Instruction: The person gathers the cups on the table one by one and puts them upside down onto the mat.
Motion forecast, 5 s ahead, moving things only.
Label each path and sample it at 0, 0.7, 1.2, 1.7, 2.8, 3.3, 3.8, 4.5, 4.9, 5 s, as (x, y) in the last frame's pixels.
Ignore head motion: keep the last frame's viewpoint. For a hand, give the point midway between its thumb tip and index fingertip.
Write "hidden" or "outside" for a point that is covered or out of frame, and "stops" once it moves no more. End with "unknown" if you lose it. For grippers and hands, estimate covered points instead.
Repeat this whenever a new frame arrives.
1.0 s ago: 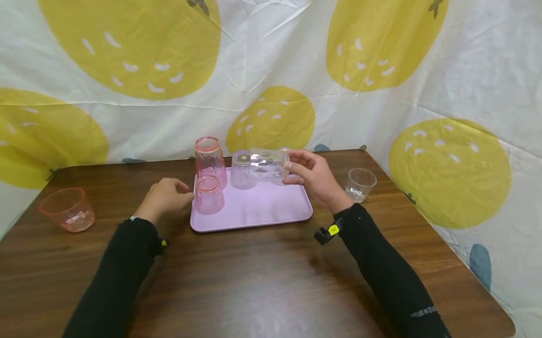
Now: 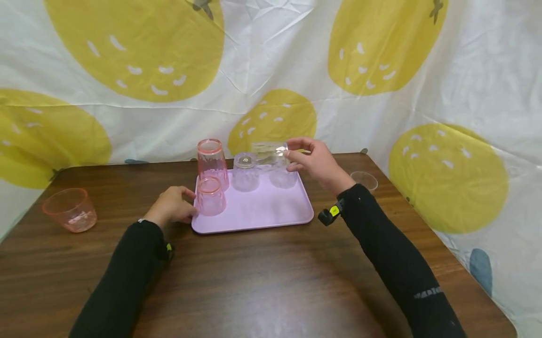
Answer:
clear plastic cup: (271, 156) (255, 158) (250, 162) (247, 169) (242, 187) (240, 197) (238, 203) (234, 207) stops
right hand: (281, 150) (264, 150) (255, 155) (245, 164) (237, 180) (234, 187) (232, 194) (228, 197) stops

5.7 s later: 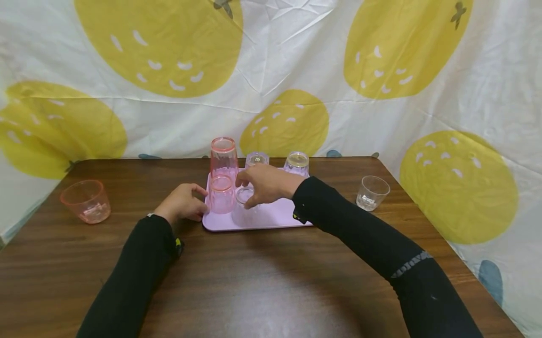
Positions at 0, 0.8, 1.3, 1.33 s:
left hand: (210, 201) (207, 198) (185, 177) (185, 177)
right hand: (239, 195) (270, 165) (304, 172) (304, 172)

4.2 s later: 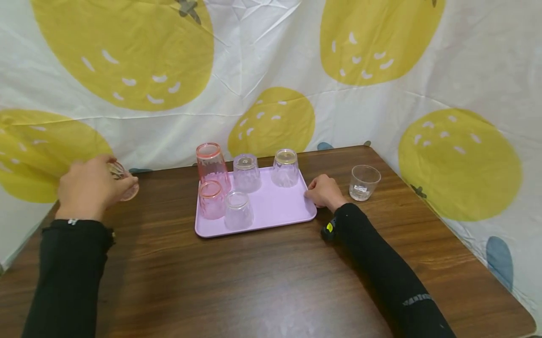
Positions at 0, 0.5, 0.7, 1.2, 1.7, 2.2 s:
pink translucent cup: (123, 182) (144, 171) (150, 167) (176, 165) (194, 158) (219, 157)
left hand: (133, 170) (152, 159) (158, 156) (179, 155) (189, 146) (211, 148)
right hand: (302, 193) (301, 192) (301, 191) (301, 184) (296, 169) (274, 162)

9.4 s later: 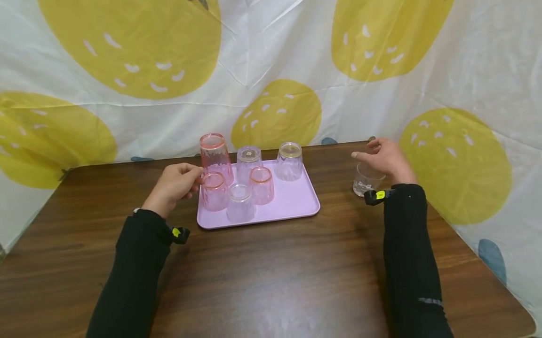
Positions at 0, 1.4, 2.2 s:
clear plastic cup: (367, 179) (359, 175) (329, 156)
right hand: (348, 152) (345, 164) (326, 149)

